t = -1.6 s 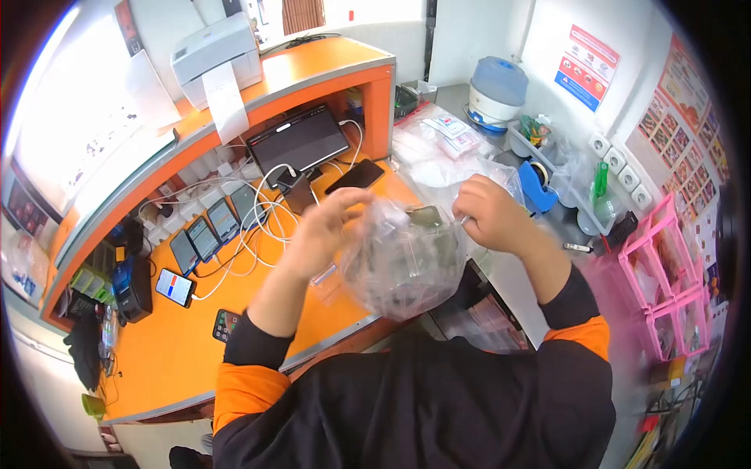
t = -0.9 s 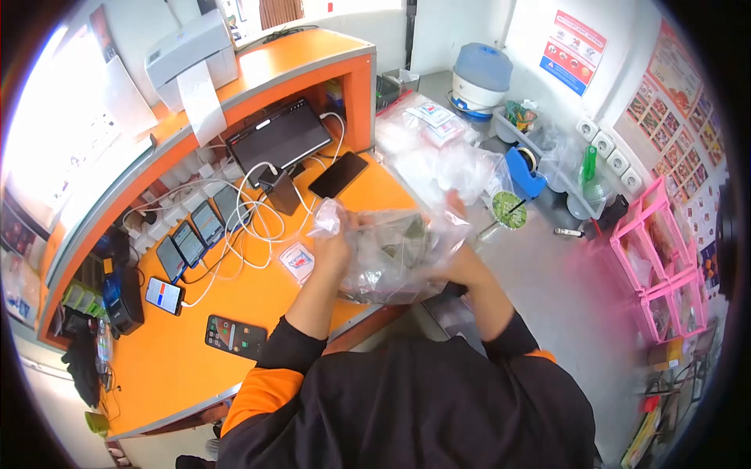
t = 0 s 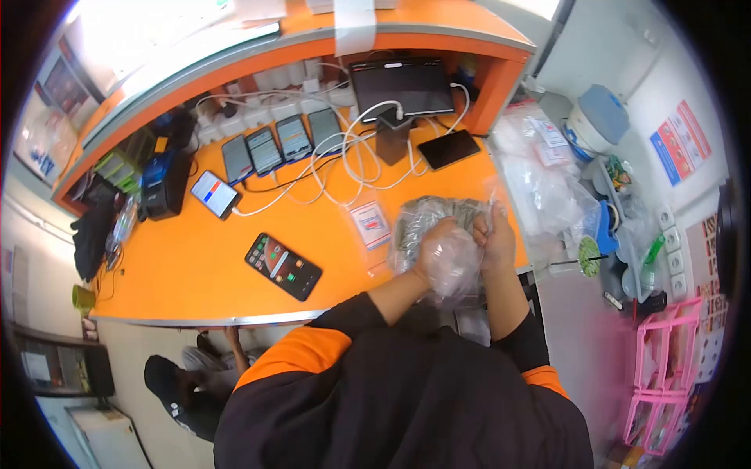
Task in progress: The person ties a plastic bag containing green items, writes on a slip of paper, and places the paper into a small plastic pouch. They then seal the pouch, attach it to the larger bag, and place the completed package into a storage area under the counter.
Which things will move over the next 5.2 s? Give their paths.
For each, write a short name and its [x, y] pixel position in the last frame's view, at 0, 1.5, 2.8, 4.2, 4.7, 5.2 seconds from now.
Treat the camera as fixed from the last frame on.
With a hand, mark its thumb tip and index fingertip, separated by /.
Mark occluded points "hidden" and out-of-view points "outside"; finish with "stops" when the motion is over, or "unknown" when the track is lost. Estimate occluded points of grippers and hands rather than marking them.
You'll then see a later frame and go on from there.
clear plastic bag of green items: [437, 240] [447, 255] [461, 250] [534, 284] [462, 265] [463, 269]
left hand: [465, 246]/[457, 244] [470, 206]/[473, 185] [438, 148]/[445, 157] [455, 260]/[449, 273] [477, 234]/[482, 242] [467, 231]/[475, 230]
right hand: [497, 202]/[488, 207] [482, 230]/[485, 199] [489, 301]/[486, 304] [621, 301]/[590, 322] [493, 264]/[495, 245] [503, 253]/[496, 256]

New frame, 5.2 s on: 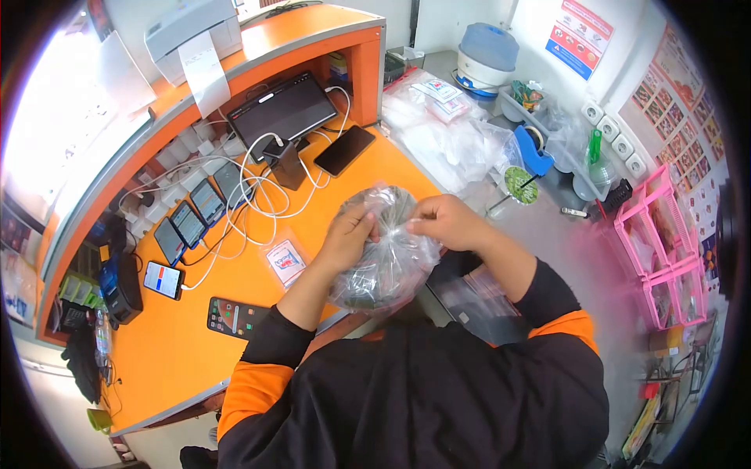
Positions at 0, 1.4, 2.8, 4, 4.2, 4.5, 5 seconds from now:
clear plastic bag of green items: [383, 256] [383, 258] [383, 258] [379, 242] [383, 239] [384, 240] [378, 235]
left hand: [371, 220]/[381, 215] [392, 234]/[373, 175] [377, 233]/[368, 201] [382, 208]/[381, 211] [377, 209]/[374, 210] [388, 216]/[375, 218] [369, 198]/[358, 200]
right hand: [412, 224]/[410, 230] [410, 211]/[399, 221] [390, 239]/[393, 228] [395, 242]/[398, 232] [402, 254]/[403, 244] [398, 257]/[400, 249] [404, 252]/[403, 242]

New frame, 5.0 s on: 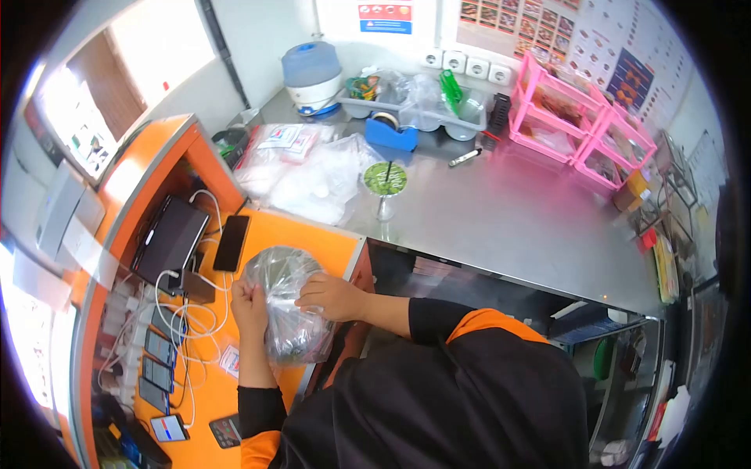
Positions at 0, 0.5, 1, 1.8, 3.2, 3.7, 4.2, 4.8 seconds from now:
clear plastic bag of green items: [287, 305] [289, 304] [282, 286] [281, 298] stops
red pen: [490, 136] [490, 136] [490, 133] hidden [232, 278] [238, 291] [232, 294] [234, 296]
left hand: [257, 283]/[250, 290] [263, 299]/[260, 294] [255, 286]/[257, 286] [230, 306]/[223, 314] [163, 460]/[159, 468] [164, 462]/outside [134, 461]/[121, 456] [140, 464]/[123, 457]
right hand: [307, 311]/[300, 304] [445, 177]/[441, 182] [494, 138]/[496, 127] [500, 143]/[504, 137] [215, 271]/[221, 271] [219, 288]/[220, 284] [218, 294]/[220, 291] [221, 300]/[223, 297]

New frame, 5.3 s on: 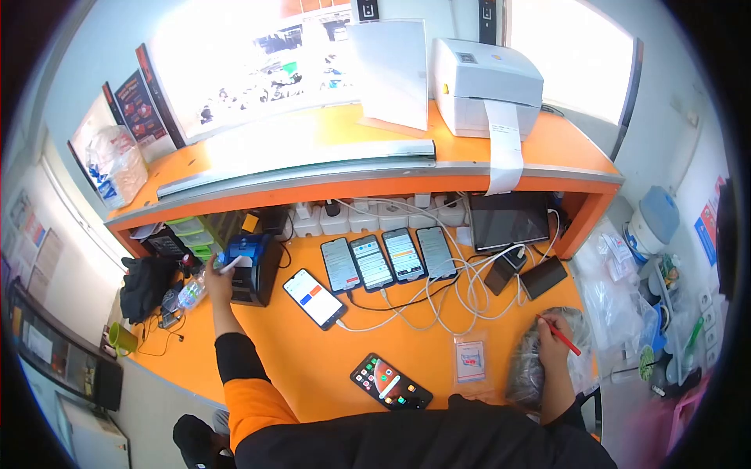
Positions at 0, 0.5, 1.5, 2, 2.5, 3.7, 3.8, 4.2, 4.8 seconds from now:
clear plastic bag of green items: [541, 358] [541, 358] [579, 329] stops
red pen: [561, 337] [564, 338] [576, 369] [586, 367] [550, 363] [543, 366] stops
white paper slip: [238, 263] [255, 298] [516, 383] [540, 389] [539, 387] [524, 383] [525, 383] [523, 384] hidden
left hand: [231, 271]/[216, 256] [257, 312]/[245, 295] [497, 390]/[504, 373] [524, 399]/[527, 385] [530, 394]/[524, 384] [524, 396]/[514, 380] stops
right hand: [541, 322]/[542, 321] [546, 323]/[546, 322] [575, 371]/[575, 357] [579, 375]/[583, 354] [534, 370]/[526, 369] [522, 382]/[526, 379] stops

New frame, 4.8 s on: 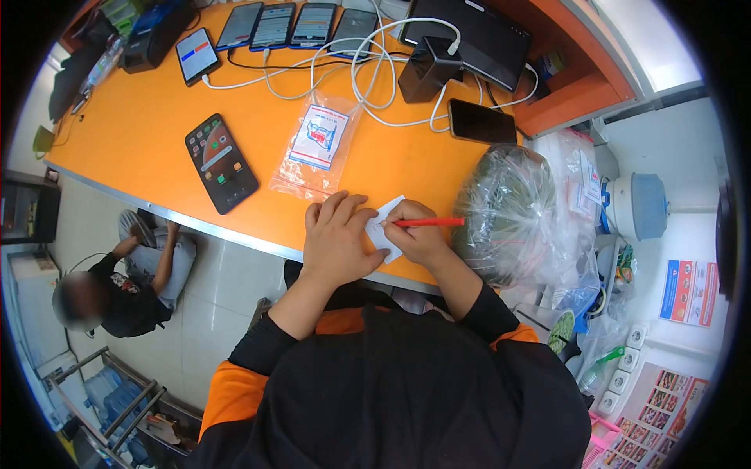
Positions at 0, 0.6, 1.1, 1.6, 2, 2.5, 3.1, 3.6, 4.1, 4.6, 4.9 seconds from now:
red pen: [425, 222] [436, 215] [434, 215] [439, 222] [445, 203] [435, 203] [440, 202] [440, 204] [440, 203] [441, 201] [460, 197]
right hand: [388, 224]/[395, 225] [395, 216]/[400, 218] [397, 213]/[403, 215] [397, 223]/[405, 225] [401, 207]/[408, 209] [396, 210]/[406, 210] [399, 208]/[408, 210] [402, 207]/[410, 208] [403, 206]/[409, 207] [403, 204]/[411, 206] [415, 194]/[419, 197]

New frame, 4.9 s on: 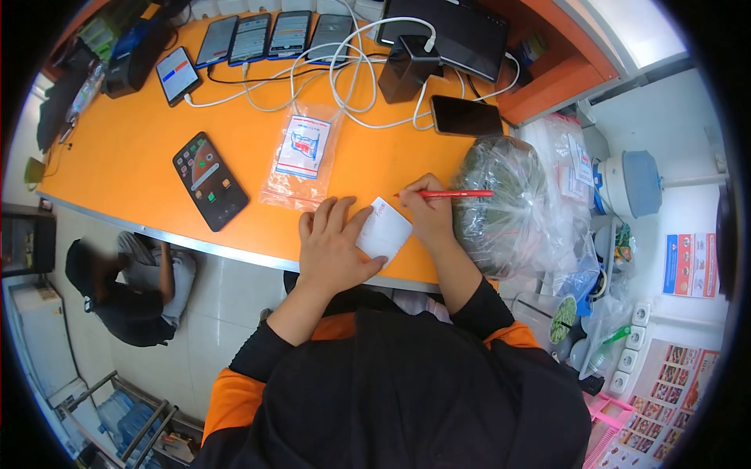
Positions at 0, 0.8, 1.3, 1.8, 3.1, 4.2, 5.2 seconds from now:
red pen: [448, 193] [419, 216] [414, 218] [416, 216] [422, 205] [428, 200] [426, 210]
right hand: [403, 195]/[407, 197] [382, 238]/[389, 236] [381, 238]/[387, 235] [384, 235]/[391, 233] [387, 222]/[396, 222] [393, 211]/[401, 213] [387, 197]/[392, 196]

